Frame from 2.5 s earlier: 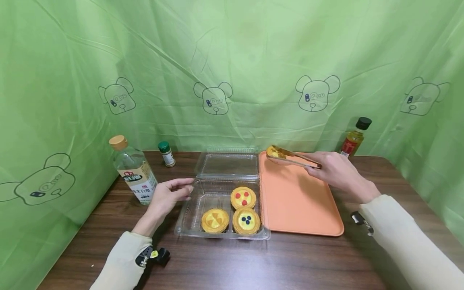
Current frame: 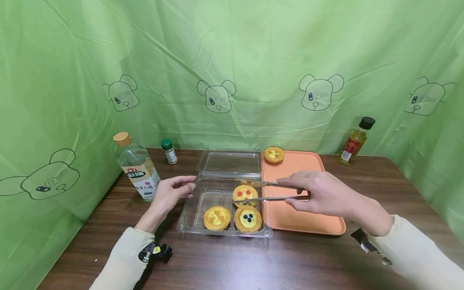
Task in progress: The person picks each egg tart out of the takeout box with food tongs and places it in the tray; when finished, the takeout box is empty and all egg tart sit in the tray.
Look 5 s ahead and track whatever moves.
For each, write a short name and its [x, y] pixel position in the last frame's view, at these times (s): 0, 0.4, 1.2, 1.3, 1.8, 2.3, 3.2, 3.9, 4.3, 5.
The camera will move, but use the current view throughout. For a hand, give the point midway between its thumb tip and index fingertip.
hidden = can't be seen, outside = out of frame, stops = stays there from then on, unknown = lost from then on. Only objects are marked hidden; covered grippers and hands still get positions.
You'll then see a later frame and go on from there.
metal food tongs: [283, 192] [274, 205] [260, 209] [259, 209] [250, 211] [246, 210] [247, 204] [261, 186] [276, 179] [312, 162]
egg tart with yellow fruit pieces: [217, 218] [217, 218] [217, 218] [217, 218] [215, 215] [213, 213] [213, 206] [223, 184] [238, 174] [278, 155]
egg tart with blueberries: [248, 219] [248, 219] [245, 219] [245, 219] [240, 218] stops
right hand: [283, 195] [274, 206] [261, 210] [260, 210] [251, 212] [246, 213] [246, 207] [262, 190] [278, 182] [316, 166]

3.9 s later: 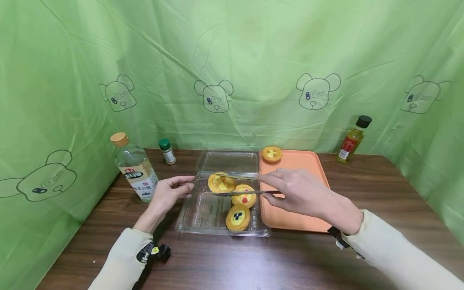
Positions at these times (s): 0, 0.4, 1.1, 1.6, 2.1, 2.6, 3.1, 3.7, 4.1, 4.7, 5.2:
metal food tongs: [260, 185] [274, 178] [310, 161] [320, 157] [323, 156] [326, 156] [325, 159] [328, 161] [324, 161] [304, 179] [289, 190]
egg tart with yellow fruit pieces: [221, 184] [236, 174] [276, 155] [289, 150] [292, 147] [298, 147] [300, 152] stops
right hand: [261, 189] [276, 181] [314, 165] [323, 160] [325, 157] [327, 156] [327, 161] [328, 161] [323, 163] [303, 182] [291, 193]

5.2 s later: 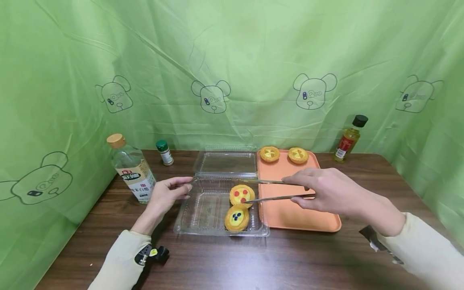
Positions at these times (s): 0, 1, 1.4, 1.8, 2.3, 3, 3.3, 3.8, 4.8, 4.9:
metal food tongs: [287, 190] [276, 206] [274, 207] [272, 209] [270, 209] [267, 213] [263, 213] [265, 212] [258, 212] [258, 212]
egg tart with blueberries: [236, 218] [236, 218] [236, 218] [235, 219] [236, 217] [232, 217] [228, 216] [232, 218] [222, 217] [222, 217]
right hand: [289, 193] [278, 209] [274, 210] [273, 213] [270, 212] [265, 217] [263, 216] [263, 214] [255, 214] [256, 214]

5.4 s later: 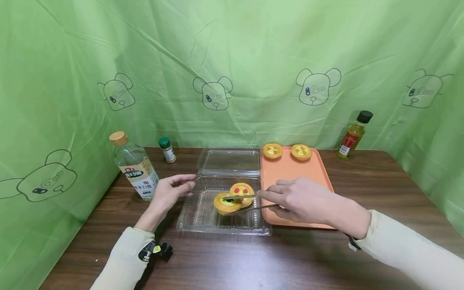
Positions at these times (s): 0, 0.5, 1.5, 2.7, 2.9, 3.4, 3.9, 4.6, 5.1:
metal food tongs: [262, 201] [280, 183] [314, 165] [309, 170] [309, 170] [309, 170] [304, 174] [278, 200] [273, 197]
egg tart with blueberries: [228, 203] [243, 180] [281, 161] [278, 166] stops
right hand: [263, 204] [286, 187] [316, 169] [307, 173] [306, 173] [312, 173] [305, 176] [276, 203] [272, 200]

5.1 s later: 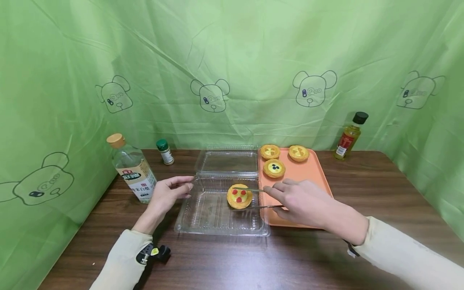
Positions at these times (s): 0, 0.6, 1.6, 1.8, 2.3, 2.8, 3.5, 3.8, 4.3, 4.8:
metal food tongs: [270, 198] [269, 198] [267, 198] [268, 197] [269, 195] [279, 182] [304, 170] [319, 168] [327, 169] [328, 174]
egg tart with red berries: [239, 196] [239, 196] [238, 195] [238, 195] [238, 192] [247, 176] [273, 161] [289, 157] [299, 160] [301, 167]
right hand: [270, 201] [265, 200] [264, 200] [265, 200] [267, 199] [280, 185] [306, 172] [319, 169] [329, 173] [329, 177]

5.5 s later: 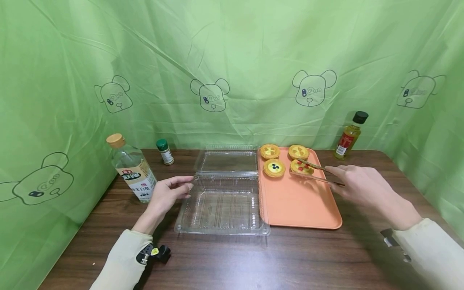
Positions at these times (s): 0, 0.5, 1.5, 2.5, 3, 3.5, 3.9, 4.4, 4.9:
metal food tongs: [327, 175] [328, 176] [342, 166] [367, 171] [375, 177] [378, 184] [379, 190] stops
right hand: [328, 178] [330, 178] [347, 169] [373, 174] [381, 177] [384, 183] [379, 185] stops

